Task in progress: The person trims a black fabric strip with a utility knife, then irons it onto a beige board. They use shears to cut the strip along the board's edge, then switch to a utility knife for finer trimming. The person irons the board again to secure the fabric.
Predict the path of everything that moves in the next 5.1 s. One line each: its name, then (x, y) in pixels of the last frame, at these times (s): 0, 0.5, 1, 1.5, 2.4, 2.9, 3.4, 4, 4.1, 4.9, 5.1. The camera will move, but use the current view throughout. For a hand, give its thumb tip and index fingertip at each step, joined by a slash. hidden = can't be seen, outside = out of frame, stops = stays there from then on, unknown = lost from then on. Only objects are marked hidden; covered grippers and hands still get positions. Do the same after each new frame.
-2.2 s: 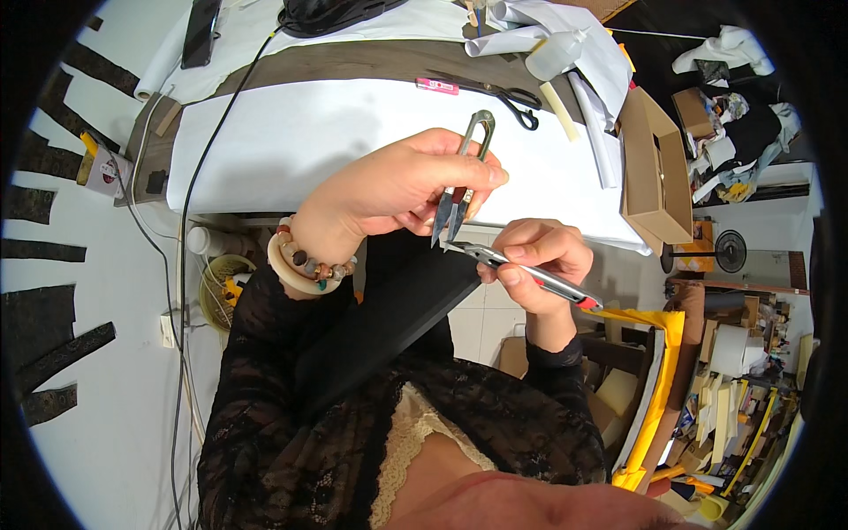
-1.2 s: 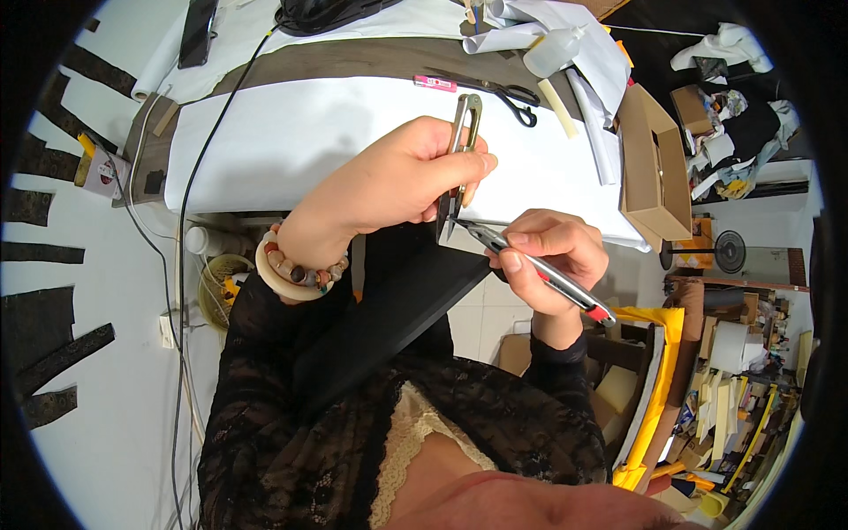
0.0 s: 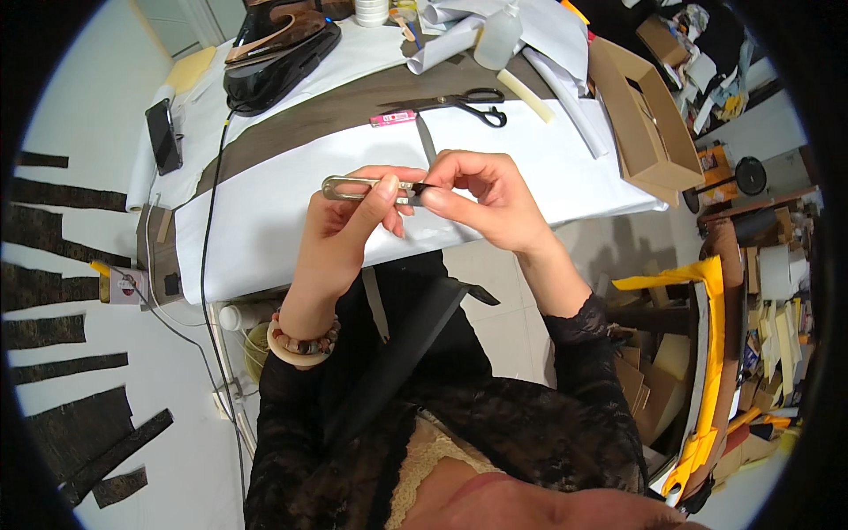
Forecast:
small metal thread snips: (382, 191) (424, 199) (566, 215) (529, 251) (527, 312) (524, 310) (522, 310) (519, 305) stops
beige board covered in black fabric: (395, 355) (395, 355) (395, 355) (410, 367) (415, 383) stops
left hand: (387, 179)/(416, 181) (437, 200)/(440, 189) (416, 277)/(426, 273) (408, 287)/(412, 258) (476, 327)/(496, 295) (480, 326)/(494, 298) stops
right hand: (426, 199)/(430, 201) (501, 222)/(474, 153) (590, 204)/(560, 192) (543, 246)/(520, 240) (537, 303)/(540, 333) (531, 302)/(540, 331) (530, 303)/(534, 329) stops

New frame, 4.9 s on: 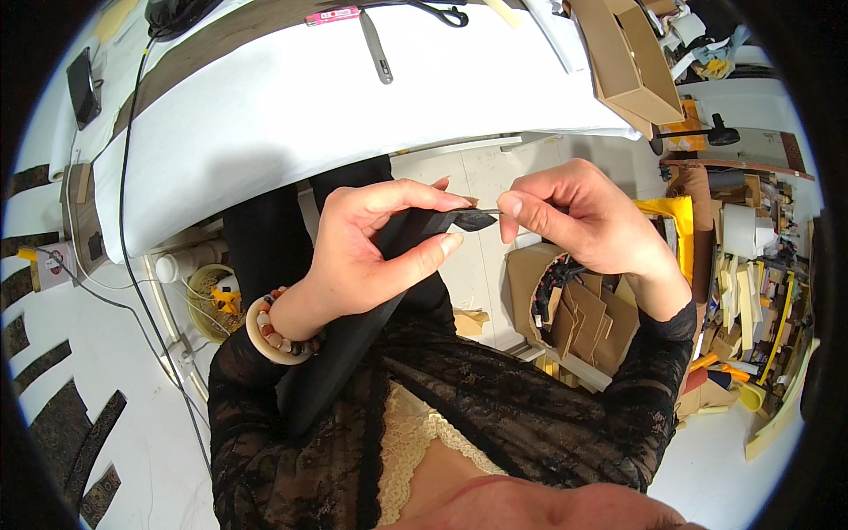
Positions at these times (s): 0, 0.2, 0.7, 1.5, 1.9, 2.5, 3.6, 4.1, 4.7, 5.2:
small metal thread snips: (494, 211) (494, 211) (493, 84) (453, 71) stops
beige board covered in black fabric: (352, 327) (353, 327) (359, 320) (377, 305) (377, 303) (378, 300) (368, 306) (374, 299) stops
left hand: (447, 239)/(461, 209) (449, 241)/(462, 210) (467, 233)/(478, 202) (465, 178)/(455, 190) (455, 176)/(445, 188) (430, 203)/(423, 194) (433, 249)/(438, 214) (427, 248)/(437, 207) (426, 254)/(441, 210) (419, 257)/(442, 212)
right hand: (504, 208)/(514, 242) (503, 208)/(513, 242) (484, 91)/(496, 87) (462, 233)/(471, 221) (445, 226)/(456, 217) (456, 233)/(476, 137) (560, 202)/(542, 209) (457, 226)/(467, 206) (465, 225)/(477, 212) (485, 259)/(499, 188)

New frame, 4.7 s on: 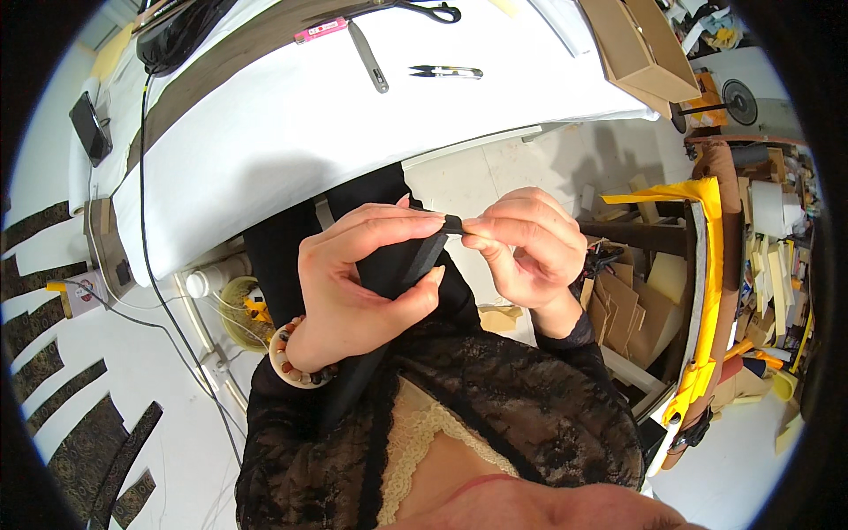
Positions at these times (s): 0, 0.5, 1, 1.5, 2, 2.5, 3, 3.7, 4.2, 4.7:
beige board covered in black fabric: (379, 318) (377, 319) (377, 322) (374, 328) (373, 341) (337, 312) (246, 293) (329, 337) (364, 325) (368, 312)
black and copper cordless iron: hidden hidden hidden hidden hidden outside outside (283, 129) (418, 237) (455, 243)
left hand: (426, 269)/(436, 225) (420, 272)/(436, 227) (426, 265)/(442, 230) (423, 264)/(441, 233) (421, 273)/(446, 243) (385, 284)/(382, 188) (267, 260)/(249, 230) (354, 345)/(339, 318) (400, 339)/(389, 303) (393, 338)/(387, 293)
right hand: (465, 237)/(474, 223) (483, 273)/(494, 196) (457, 249)/(469, 235) (476, 284)/(494, 214) (490, 202)/(455, 210) (488, 23)/(489, 55) outside (442, 62)/(384, 3) (537, 185)/(456, 103) (571, 222)/(492, 128)

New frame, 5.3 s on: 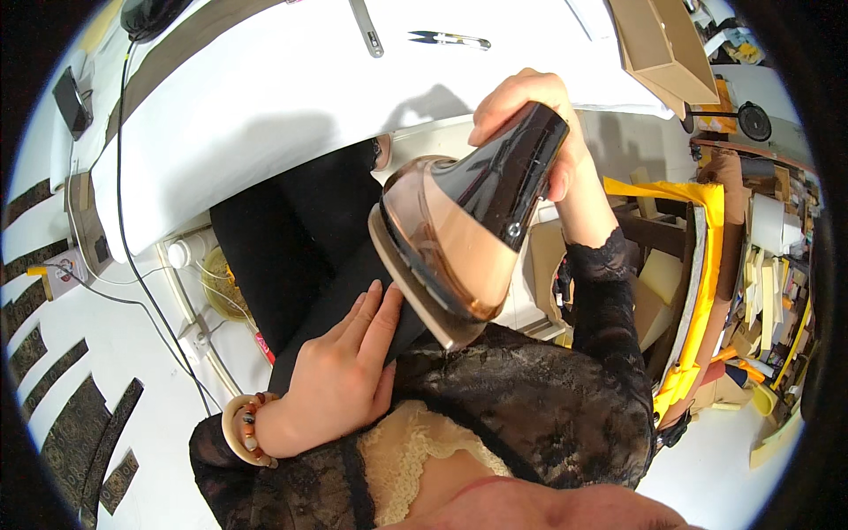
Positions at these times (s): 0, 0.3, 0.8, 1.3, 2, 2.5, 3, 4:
beige board covered in black fabric: (355, 311) (361, 301) (369, 293) (367, 309) (351, 311) (379, 304) (364, 307) (446, 327)
black and copper cordless iron: (461, 232) (474, 229) (489, 246) (459, 210) (531, 229) (603, 234) (574, 314) (539, 293)
left hand: (381, 363)/(391, 287) (385, 363)/(396, 284) (376, 358)/(391, 279) (376, 366)/(391, 289) (347, 235)/(360, 269) (305, 163)/(291, 209) (362, 273)/(299, 294) (460, 341)/(443, 323)
right hand: (543, 209)/(480, 129) (556, 225)/(498, 147) (561, 249)/(514, 174) (501, 201)/(470, 152) (582, 231)/(558, 210) (648, 253)/(626, 235) (606, 323)/(606, 260) (592, 296)/(565, 239)

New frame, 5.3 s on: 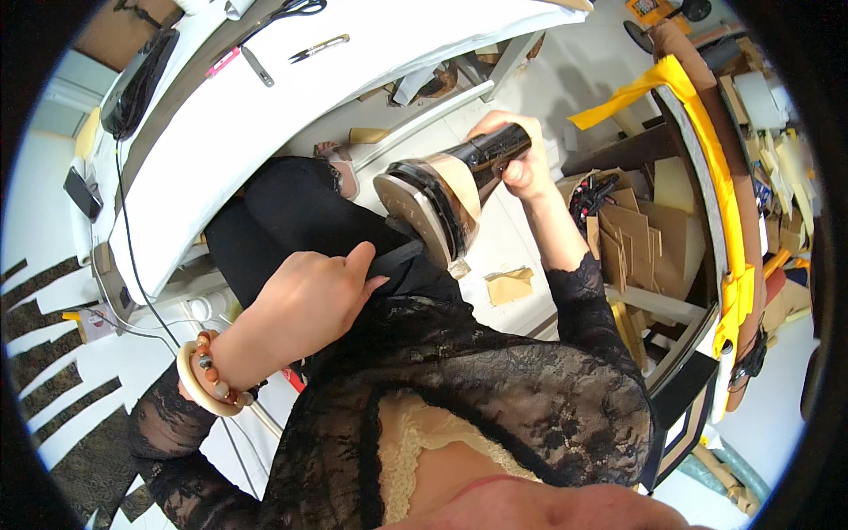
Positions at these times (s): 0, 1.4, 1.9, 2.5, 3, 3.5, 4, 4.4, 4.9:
beige board covered in black fabric: (364, 276) (134, 369) (136, 323) (105, 300) (116, 322) (71, 267) (70, 194) (103, 332) (134, 355)
black and copper cordless iron: (444, 199) outside (96, 82) (119, 73) stops
left hand: (380, 289)/(353, 276) (98, 427)/(74, 410) (118, 381)/(103, 380) (87, 308)/(82, 298) (75, 283)/(77, 255) unknown
right hand: (498, 175)/(470, 137) outside (106, 62)/(95, 63) (91, 214)/(59, 215) (90, 264)/(54, 197) (166, 192)/(150, 175) (149, 146)/(129, 139) (288, 95)/(286, 102) (324, 7)/(306, 2)

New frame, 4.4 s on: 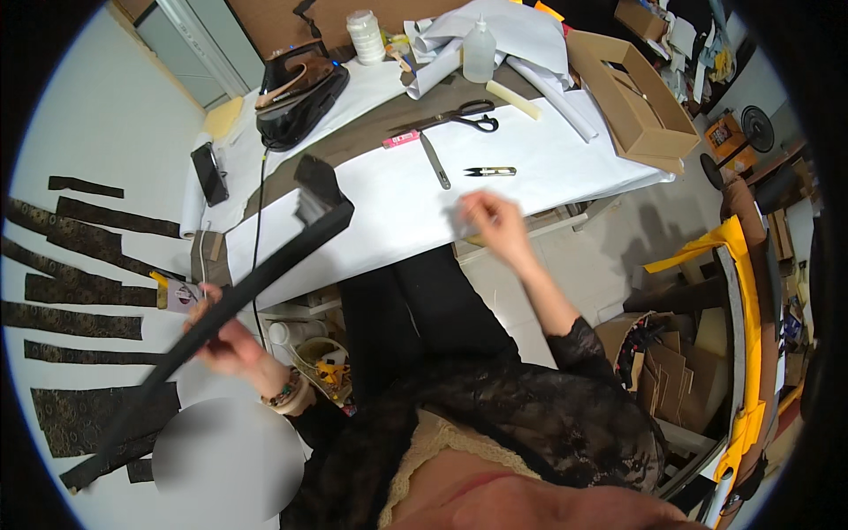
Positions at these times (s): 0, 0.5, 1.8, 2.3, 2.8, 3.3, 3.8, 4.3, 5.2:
beige board covered in black fabric: (219, 318) (244, 354) (266, 346) (269, 346) (269, 347) (273, 350) (274, 348) (274, 349) (275, 365)
large black shears: (450, 115) (452, 119) (437, 243) (437, 244) (446, 244) (442, 245) (444, 247) (445, 247) (440, 160)
left hand: (192, 340)/(191, 336) (189, 359)/(195, 347) (189, 379)/(194, 369) (192, 376)/(195, 368) (186, 377)/(197, 372) (185, 375)/(197, 377) (185, 379)/(195, 377) (184, 380)/(194, 380) (189, 376)/(198, 370)
right hand: (467, 205)/(461, 208) (492, 120)/(477, 107) (457, 305)/(452, 276) (458, 307)/(452, 277) (463, 306)/(457, 280) (461, 304)/(455, 278) (460, 306)/(456, 279) (458, 306)/(456, 279) (441, 236)/(443, 210)

